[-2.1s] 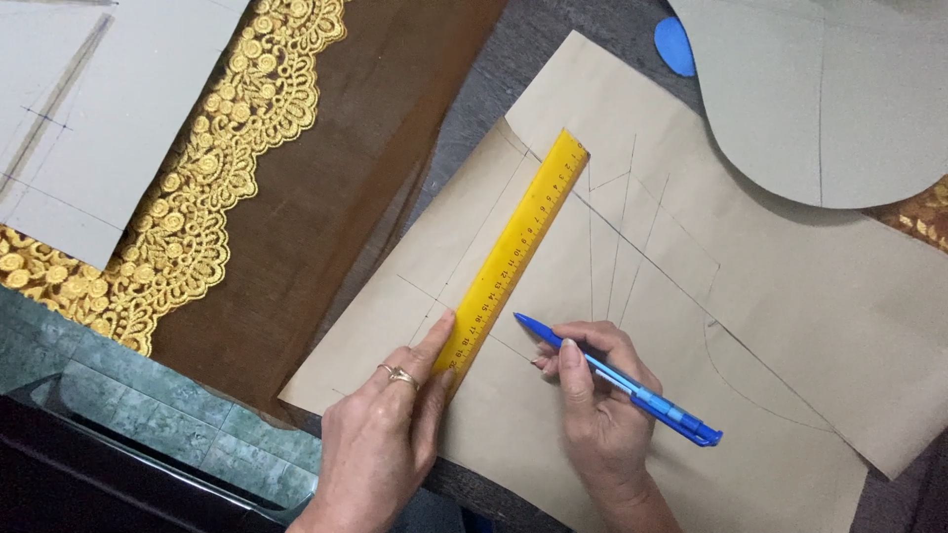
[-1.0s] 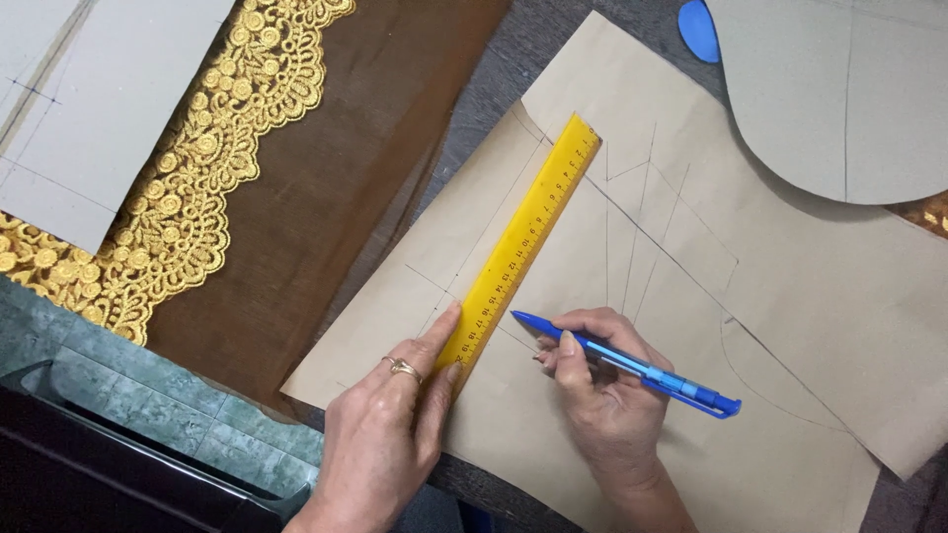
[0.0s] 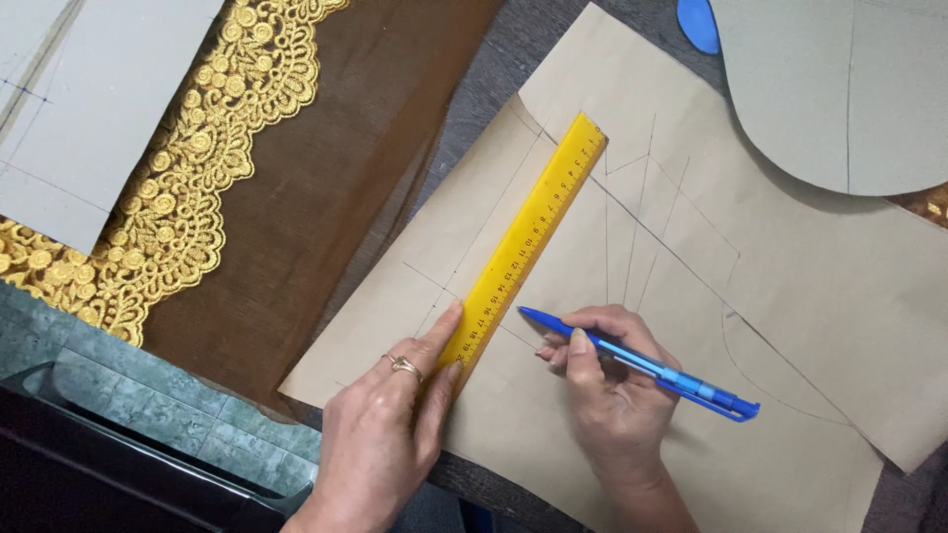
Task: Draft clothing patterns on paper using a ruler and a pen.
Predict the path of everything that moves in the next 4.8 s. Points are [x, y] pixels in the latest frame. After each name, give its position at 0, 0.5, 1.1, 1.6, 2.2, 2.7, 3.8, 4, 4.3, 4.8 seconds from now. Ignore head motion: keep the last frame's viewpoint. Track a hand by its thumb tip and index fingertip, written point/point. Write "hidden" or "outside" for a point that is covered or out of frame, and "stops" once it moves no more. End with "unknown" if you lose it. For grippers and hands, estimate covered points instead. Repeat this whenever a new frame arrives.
yellow ruler: [495, 290] [493, 290] [496, 290] [493, 290] [480, 281] [351, 339] [520, 386] stops
blue pen: [638, 363] [632, 369] [622, 371] [606, 380] [648, 359] [565, 434] [640, 454] [639, 455] [638, 456] [634, 448]
left hand: [452, 369]/[452, 306] [453, 373]/[451, 305] [455, 373]/[453, 305] [451, 371]/[451, 306] [434, 360]/[431, 298] [319, 325]/[304, 326] [444, 363]/[444, 320] stops
right hand: [568, 332]/[561, 323] [561, 336]/[555, 327] [551, 338]/[547, 326] [532, 356]/[526, 351] [580, 334]/[569, 321] [513, 484]/[522, 415] [581, 475]/[597, 441] [579, 476]/[595, 444] [579, 476]/[595, 446] [582, 450]/[583, 413]

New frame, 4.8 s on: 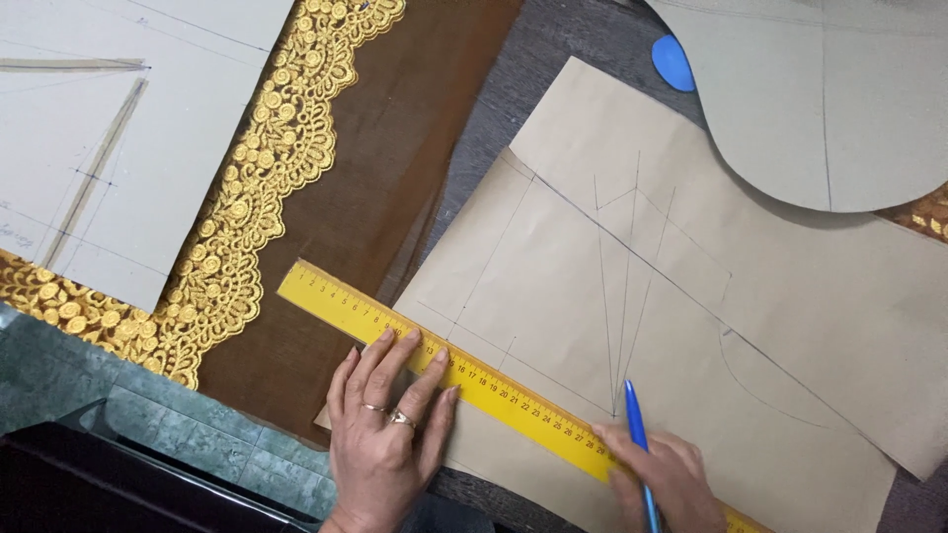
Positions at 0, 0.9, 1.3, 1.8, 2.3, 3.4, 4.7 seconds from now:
yellow ruler: [524, 412] [524, 412] [518, 410] [526, 409] [571, 402] [573, 403] [561, 399]
blue pen: [641, 459] [605, 407] [562, 383] [576, 429] [633, 436] [633, 439] [618, 361]
left hand: [452, 388]/[444, 355] [450, 385]/[444, 353] [450, 384]/[444, 351] [458, 387]/[445, 349] [485, 371]/[450, 318] [475, 363]/[453, 311] [474, 361]/[450, 310]
right hand: [591, 463]/[592, 426] [545, 394]/[529, 377] [505, 368]/[495, 361] [536, 440]/[535, 395] [580, 443]/[600, 401] [579, 446]/[601, 405] [564, 354]/[543, 343]

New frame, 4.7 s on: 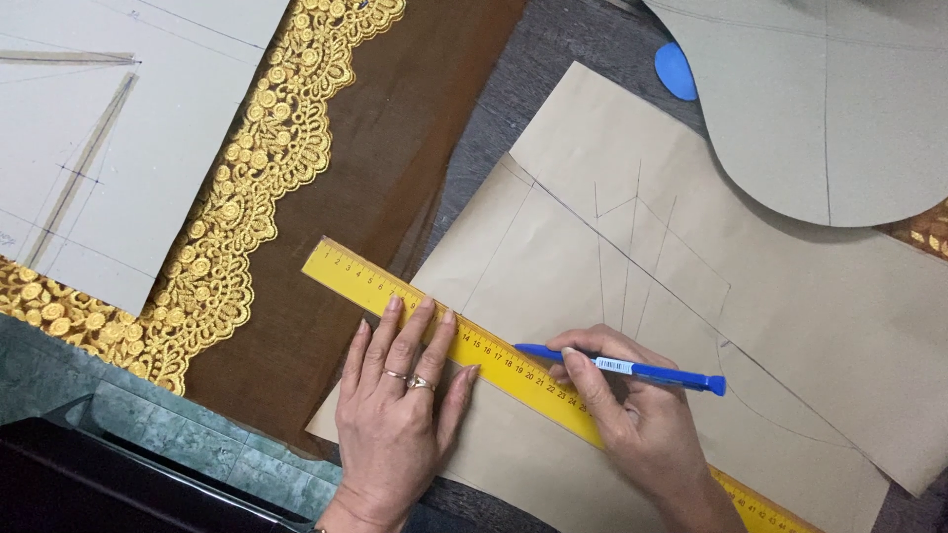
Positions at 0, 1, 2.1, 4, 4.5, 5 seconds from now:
yellow ruler: [563, 406] [562, 409] [514, 461] [548, 426] [553, 426] [543, 425]
blue pen: [621, 367] [606, 391] [639, 511] [664, 511] stops
left hand: [474, 365]/[451, 313] [475, 371]/[454, 324] [483, 425]/[434, 406] unknown
right hand: [567, 359]/[545, 348] [557, 371]/[538, 332] [592, 513]/[614, 464] [598, 483]/[650, 459] [602, 480]/[655, 458] [603, 482]/[657, 465]

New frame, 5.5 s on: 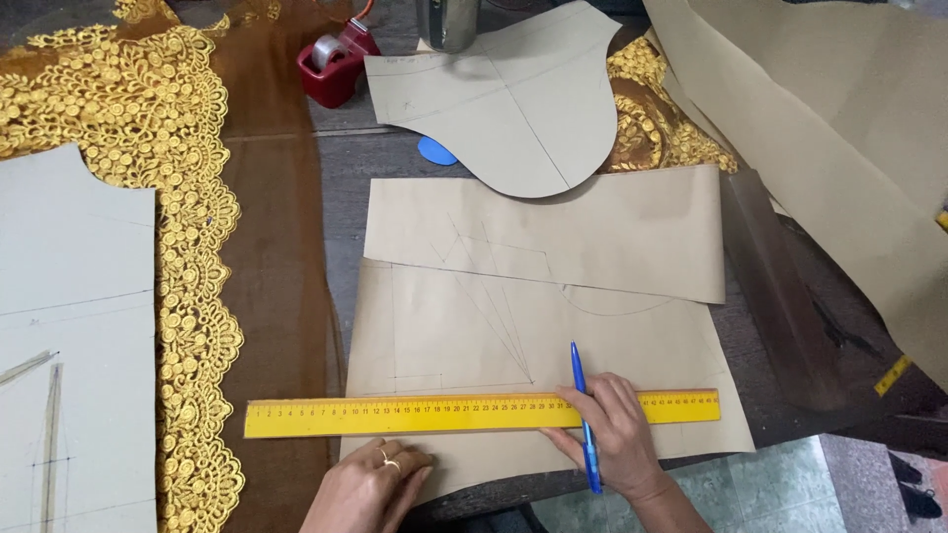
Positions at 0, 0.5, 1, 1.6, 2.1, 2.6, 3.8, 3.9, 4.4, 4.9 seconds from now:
yellow ruler: [489, 413] [489, 407] [422, 402] [80, 436] [200, 399] [219, 387] stops
blue pen: [585, 417] [586, 417] [540, 426] [637, 385] [627, 401] [620, 406] [619, 408] [617, 409] [590, 421] [589, 419]
left hand: [427, 472]/[429, 466] [428, 461]/[423, 456] [405, 418]/[418, 400] [165, 294]/[179, 266] [356, 382]/[329, 379] [363, 377]/[331, 377] [363, 378]/[313, 384] [361, 379]/[307, 386] [361, 379]/[321, 378] [363, 379]/[310, 385]
right hand: [542, 424]/[560, 390] [543, 421]/[562, 387] [494, 422]/[520, 393] [610, 362]/[605, 333] [589, 378]/[591, 365] [585, 386]/[586, 375] [584, 387]/[584, 374] [581, 388]/[582, 373] [554, 403]/[548, 396] [551, 402]/[546, 395]

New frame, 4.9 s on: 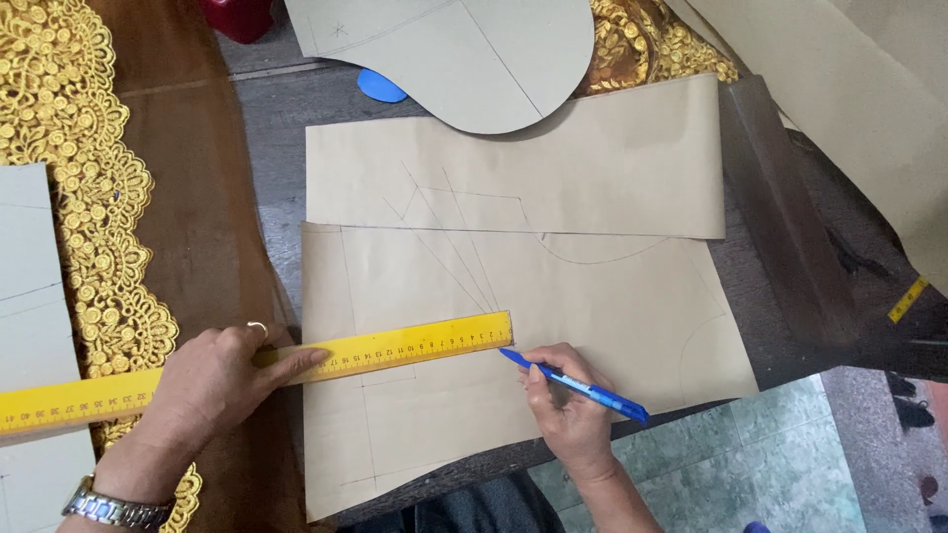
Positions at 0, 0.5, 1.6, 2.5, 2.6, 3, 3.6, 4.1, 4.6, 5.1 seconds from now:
yellow ruler: [147, 392] [147, 391] [147, 391] [148, 390] [147, 389] [124, 392] [249, 315] [324, 413] [329, 435] [333, 427]
blue pen: [575, 383] [576, 386] [576, 384] [573, 384] [573, 384] [574, 384] [548, 414] [519, 423] [554, 381] [554, 381]
left hand: [321, 360]/[263, 372] [321, 360]/[267, 371] [320, 360]/[262, 373] [320, 359]/[274, 368] [319, 358]/[281, 365] [301, 338]/[256, 370] [220, 315]/[217, 312] [346, 455]/[329, 412] [379, 429]/[388, 388] [375, 432]/[395, 404]
right hand: [530, 368]/[526, 361] [531, 368]/[526, 361] [532, 369]/[526, 362] [530, 367]/[525, 358] [531, 366]/[525, 359] [532, 367]/[525, 361] [504, 413]/[501, 358] [490, 426]/[475, 390] [506, 390]/[510, 348] [509, 385]/[516, 346]

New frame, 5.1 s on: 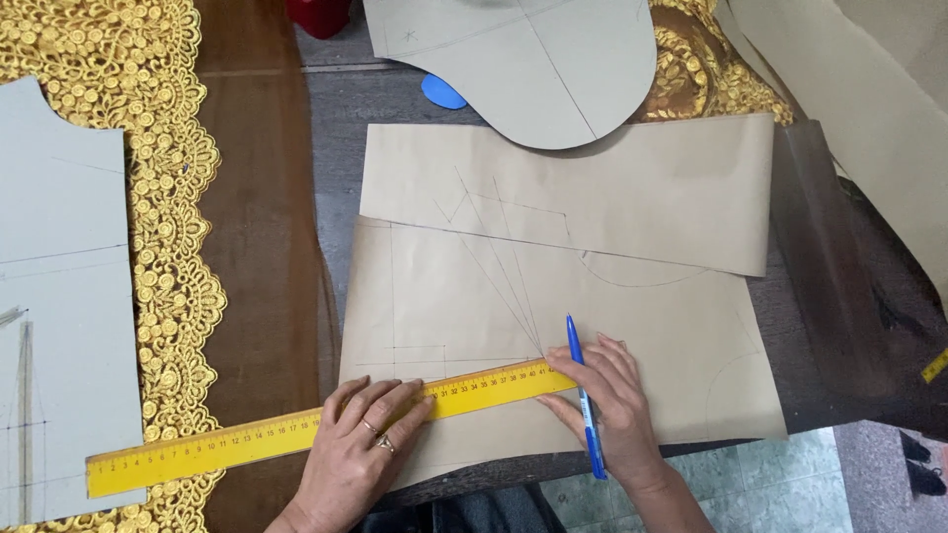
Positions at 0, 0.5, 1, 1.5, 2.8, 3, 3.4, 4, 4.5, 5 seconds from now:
yellow ruler: [367, 415] [368, 414] [368, 415] [368, 415] [363, 420] [363, 420] [364, 419] [366, 424] [372, 356] [383, 353]
blue pen: [585, 397] [585, 396] [585, 397] [585, 396] [594, 346] [588, 344] [494, 358] [582, 399] stops
left hand: [407, 424]/[429, 400] [403, 421]/[430, 397] [408, 424]/[430, 397] [407, 423]/[431, 398] [416, 432]/[438, 397] [413, 431]/[438, 395] [417, 432]/[438, 396] [415, 421]/[396, 394] [426, 348]/[404, 346] [422, 374]/[441, 350]
right hand: [538, 396]/[551, 358] [538, 398]/[551, 358] [540, 396]/[551, 359] [540, 394]/[551, 360] [554, 354]/[542, 357] [549, 355]/[538, 355] [458, 368]/[456, 372] [541, 396]/[545, 355] [541, 399]/[555, 362] [544, 399]/[560, 362]

